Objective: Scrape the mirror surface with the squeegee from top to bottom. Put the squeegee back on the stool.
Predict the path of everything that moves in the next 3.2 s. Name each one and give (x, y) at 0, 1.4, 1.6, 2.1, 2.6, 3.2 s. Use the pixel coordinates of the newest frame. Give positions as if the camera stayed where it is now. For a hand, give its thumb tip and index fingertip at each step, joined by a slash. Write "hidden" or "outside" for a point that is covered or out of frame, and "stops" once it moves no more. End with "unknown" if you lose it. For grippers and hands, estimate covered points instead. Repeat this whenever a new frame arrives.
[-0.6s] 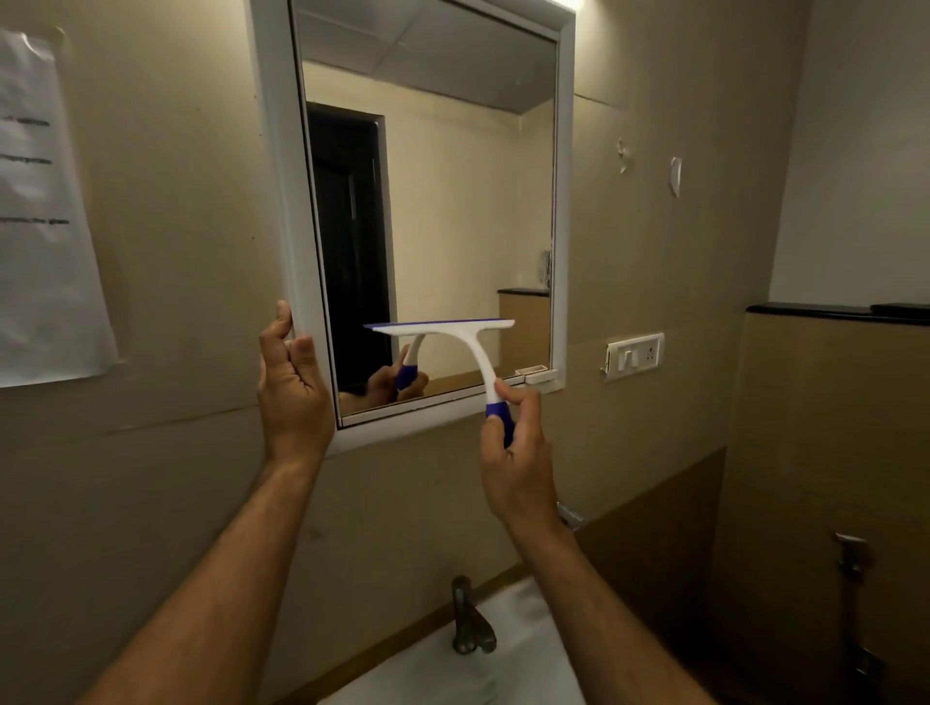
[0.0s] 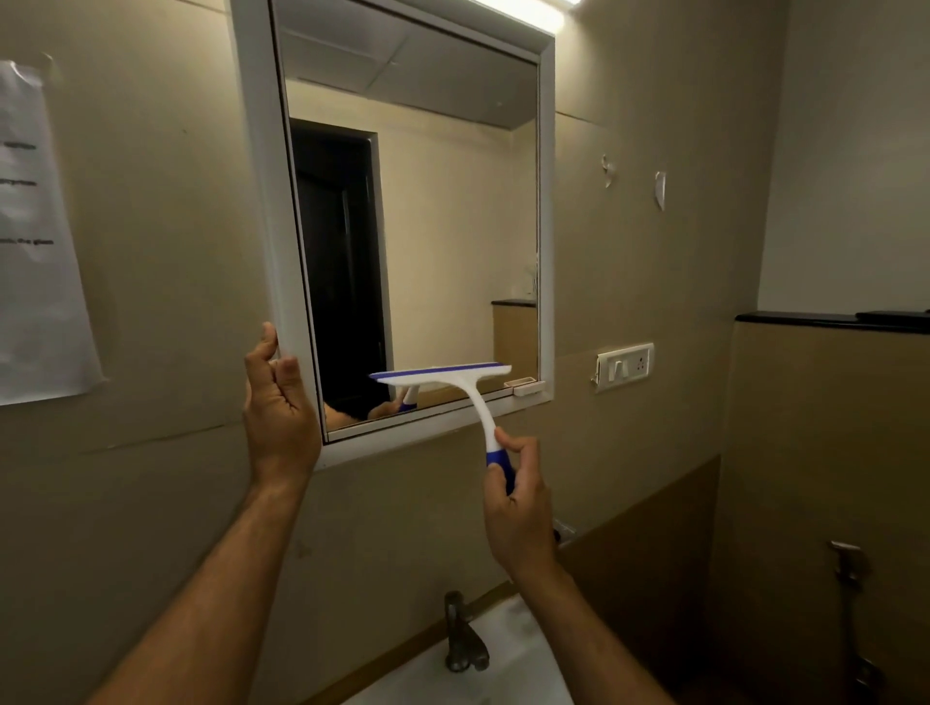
white squeegee with blue handle: (475, 395) (425, 684) outside outside outside outside
left hand: (283, 357)/(272, 332) outside outside outside outside outside
right hand: (487, 462)/(488, 439) outside outside outside outside outside

